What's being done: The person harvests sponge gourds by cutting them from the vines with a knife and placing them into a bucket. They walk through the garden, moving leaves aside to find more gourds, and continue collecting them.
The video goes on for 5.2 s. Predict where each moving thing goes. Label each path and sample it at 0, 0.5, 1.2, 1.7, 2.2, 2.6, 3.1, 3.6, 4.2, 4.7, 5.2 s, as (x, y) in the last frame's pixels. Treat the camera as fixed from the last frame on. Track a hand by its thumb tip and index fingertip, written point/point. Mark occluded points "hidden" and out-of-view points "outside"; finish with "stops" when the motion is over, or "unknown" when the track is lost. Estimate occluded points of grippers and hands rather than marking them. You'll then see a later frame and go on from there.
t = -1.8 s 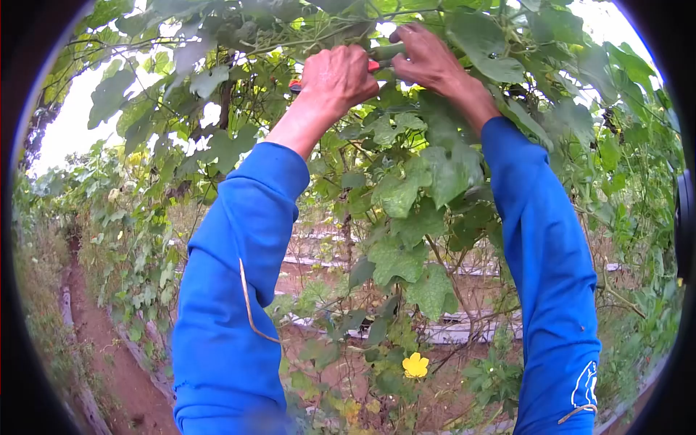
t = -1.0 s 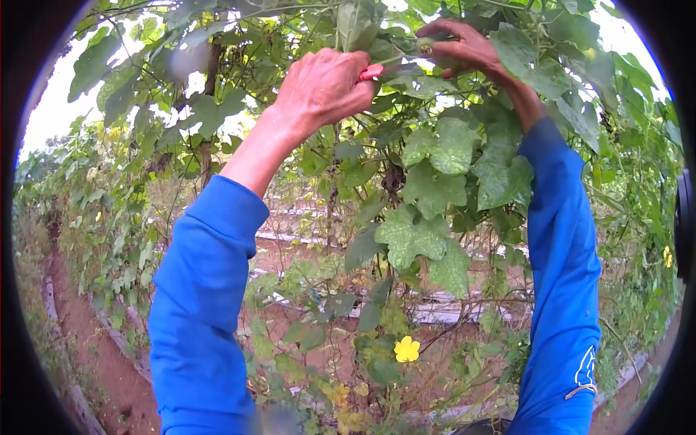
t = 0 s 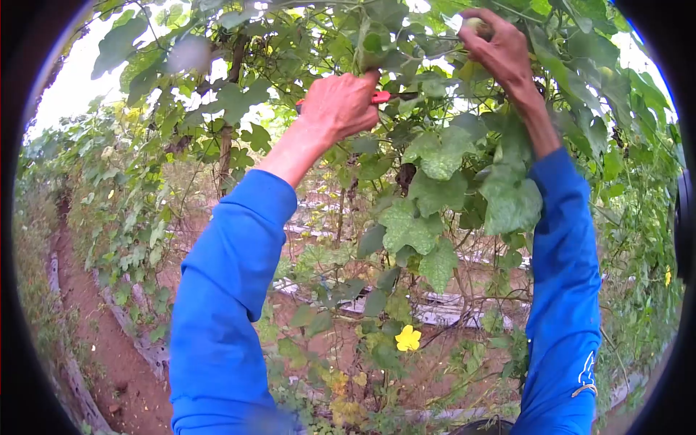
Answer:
red-handled knife: (382, 97) (381, 105) (83, 288) hidden hidden hidden hidden hidden hidden outside (96, 389)
black bucket: (484, 428) hidden hidden hidden hidden hidden hidden hidden hidden (147, 395) (160, 381)
left hand: (360, 101)/(364, 85) (366, 106)/(379, 72) (81, 305)/(79, 305) unknown
right hand: (459, 36)/(459, 24) (470, 85)/(474, 50) (222, 227)/(200, 189) (144, 411)/(144, 403) outside outside outside outside outside (113, 406)/(120, 412) (135, 380)/(139, 384)

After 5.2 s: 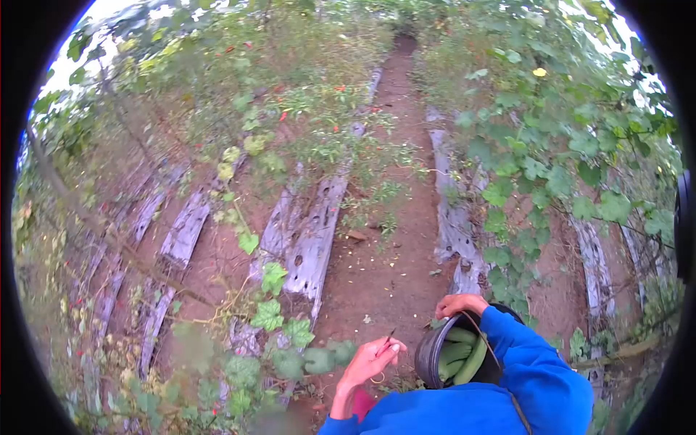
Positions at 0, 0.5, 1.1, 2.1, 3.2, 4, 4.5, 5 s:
red-handled knife: (385, 345) (362, 233) (394, 180) (397, 86) (398, 83) (412, 71) (412, 71) (416, 63)
black bucket: (468, 350) (466, 309) (457, 236) (466, 176) (449, 153) (431, 152) (417, 130) (422, 46)
left hand: (397, 346)/(402, 349) (368, 237)/(372, 240) (397, 178)/(399, 184) (395, 82)/(399, 84) (398, 80)/(401, 82) (413, 70)/(416, 74) (413, 70)/(415, 74) (417, 61)/(420, 63)
right hand: (440, 319)/(436, 320) (455, 269)/(452, 273) (442, 207)/(444, 214) (450, 154)/(449, 162) (467, 140)/(464, 148) (456, 142)/(458, 150) (445, 123)/(447, 129) (431, 44)/(434, 46)

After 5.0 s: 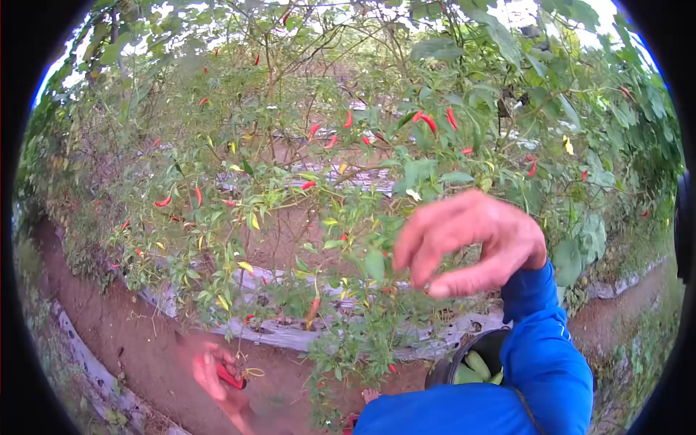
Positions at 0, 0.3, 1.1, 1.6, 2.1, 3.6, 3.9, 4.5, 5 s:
red-handled knife: (212, 366) (176, 334) outside outside (376, 0) (420, 3) outside outside hidden
black bucket: (473, 364) (468, 332) (416, 280) (430, 237) hidden hidden hidden hidden hidden
slender green sponge gourd: hidden hidden hidden hidden (419, 2) (412, 21) (412, 24) outside outside
left hand: (202, 354)/(211, 347) (184, 334)/(188, 319) outside outside (380, 5)/(368, 11) (421, 7)/(415, 3) (401, 9)/(396, 6) outside unknown
right hand: (440, 292)/(424, 275) (351, 39)/(357, 35) outside (400, 16)/(400, 2) (427, 9)/(434, 3) (406, 35)/(409, 26) (407, 42)/(410, 32) (429, 20)/(435, 8) outside

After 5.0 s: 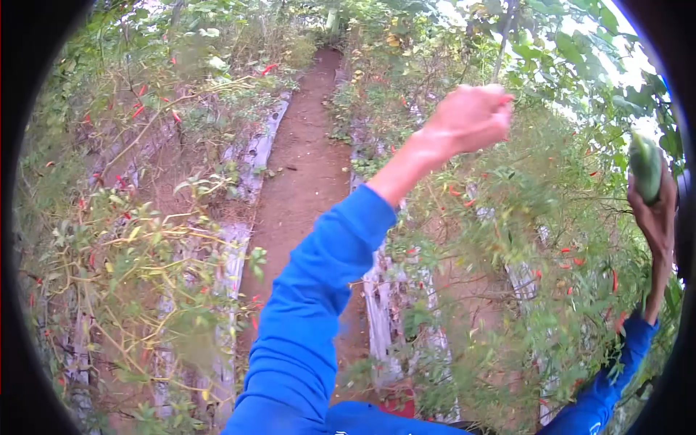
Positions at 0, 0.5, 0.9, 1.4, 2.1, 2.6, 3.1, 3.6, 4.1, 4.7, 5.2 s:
red-handled knife: (496, 83) (243, 150) (231, 157) (243, 185) (287, 152) (302, 134) (308, 115) (310, 109) (316, 93) (308, 72) (321, 16)
black bucket: hidden (385, 431) (394, 362) (366, 256) (327, 157) (328, 132) (345, 120) (351, 121) (355, 106) (345, 61) (333, 56)
slender green sponge gourd: (645, 169) (372, 300) (388, 294) (370, 221) (355, 139) (345, 112) (366, 103) (354, 120) (354, 106) hidden hidden
left hand: (507, 108)/(497, 116) (250, 157)/(254, 167) (236, 160)/(237, 168) (247, 188)/(246, 195) (290, 151)/(285, 156) (306, 132)/(304, 137) (310, 115)/(310, 117) (312, 108)/(312, 112) (317, 93)/(317, 96) (309, 72)/(309, 75) (321, 17)/(319, 17)
right hand: (640, 180)/(652, 146) (391, 315)/(394, 287) (393, 312)/(402, 299) (368, 230)/(376, 229) (346, 141)/(353, 142) (339, 113)/(342, 114) (362, 101)/(363, 106) (349, 118)/(349, 125) (356, 103)/(356, 109) (347, 55)/(347, 57) (329, 17)/(331, 18)

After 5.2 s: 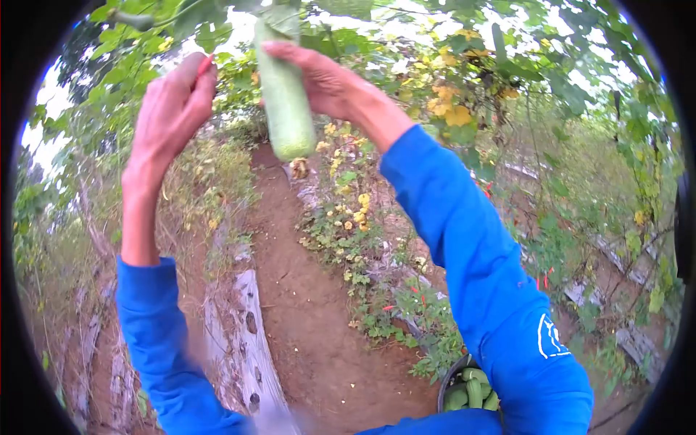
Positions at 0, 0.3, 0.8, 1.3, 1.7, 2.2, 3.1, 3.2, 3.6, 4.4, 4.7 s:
red-handled knife: (207, 63) (234, 23) (211, 75) (200, 110) (235, 100) (269, 72) (264, 159) (264, 166) (265, 190) (309, 310) (308, 288)
black bucket: (470, 389) (455, 388) (423, 391) (419, 386) (399, 337) (363, 249) (314, 209) (318, 218) (330, 245) (392, 323) (392, 320)
thick pale green sponge gourd: (285, 92) (289, 104) (307, 115) (340, 128) (311, 103) (309, 92) (336, 108) (352, 133) (408, 224) (428, 381) (405, 364)
long green sponge gourd: (288, 97) (288, 97) (288, 97) (288, 97) (288, 97) (289, 100) (297, 115) (311, 138) (360, 220) (410, 357) (406, 355)
left hand: (207, 70)/(202, 83) (232, 29)/(221, 30) (237, 41)/(224, 47) (201, 112)/(196, 125) (239, 103)/(228, 115) (274, 75)/(276, 82) (269, 73)/(261, 77) unknown
right hand: (271, 49)/(273, 65) (262, 71)/(263, 82) (277, 90)/(275, 104) (308, 116)/(317, 124) (288, 93)/(294, 92) (299, 73)/(288, 79) (313, 92)/(292, 95) unknown

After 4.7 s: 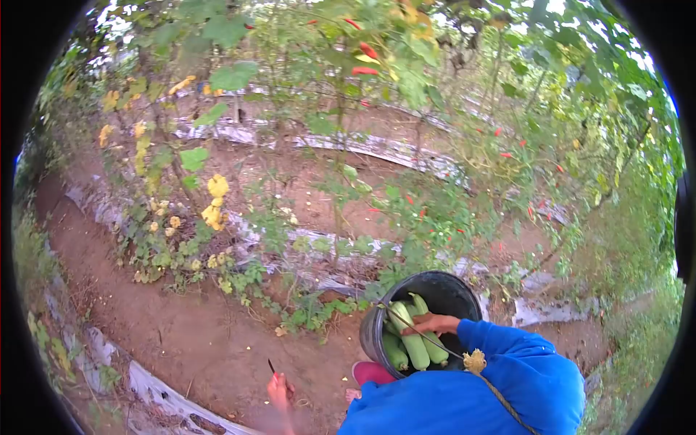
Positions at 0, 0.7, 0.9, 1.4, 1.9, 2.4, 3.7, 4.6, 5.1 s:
red-handled knife: (276, 376) (194, 329) (172, 311) (133, 230) (150, 123) (211, 66) hidden hidden hidden
black bucket: (422, 324) (319, 257) (279, 230) (219, 206) (242, 208) hidden hidden (302, 78) hidden
thick pale green sponge gourd: (409, 335) (338, 284) (338, 284) (338, 284) (338, 284) hidden hidden hidden hidden
long green sponge gourd: (427, 332) (339, 286) (339, 286) (339, 286) (339, 286) hidden hidden hidden hidden
dark green sponge gourd: hidden hidden hidden hidden hidden hidden (360, 20) (355, 36) (345, 24)
left hand: (280, 376)/(284, 384) (199, 329)/(203, 333) (176, 309)/(180, 313) (132, 230)/(138, 235) (147, 123)/(152, 129) (208, 68)/(210, 68) (278, 50)/(278, 51) outside (261, 32)/(262, 34)
right hand: (407, 331)/(409, 328) (317, 229)/(318, 230) (275, 199)/(275, 200) (247, 124)/(254, 119) (282, 47)/(291, 44) (344, 21)/(338, 22) (366, 4)/(363, 7) (358, 2)/(352, 5) (334, 2)/(325, 12)

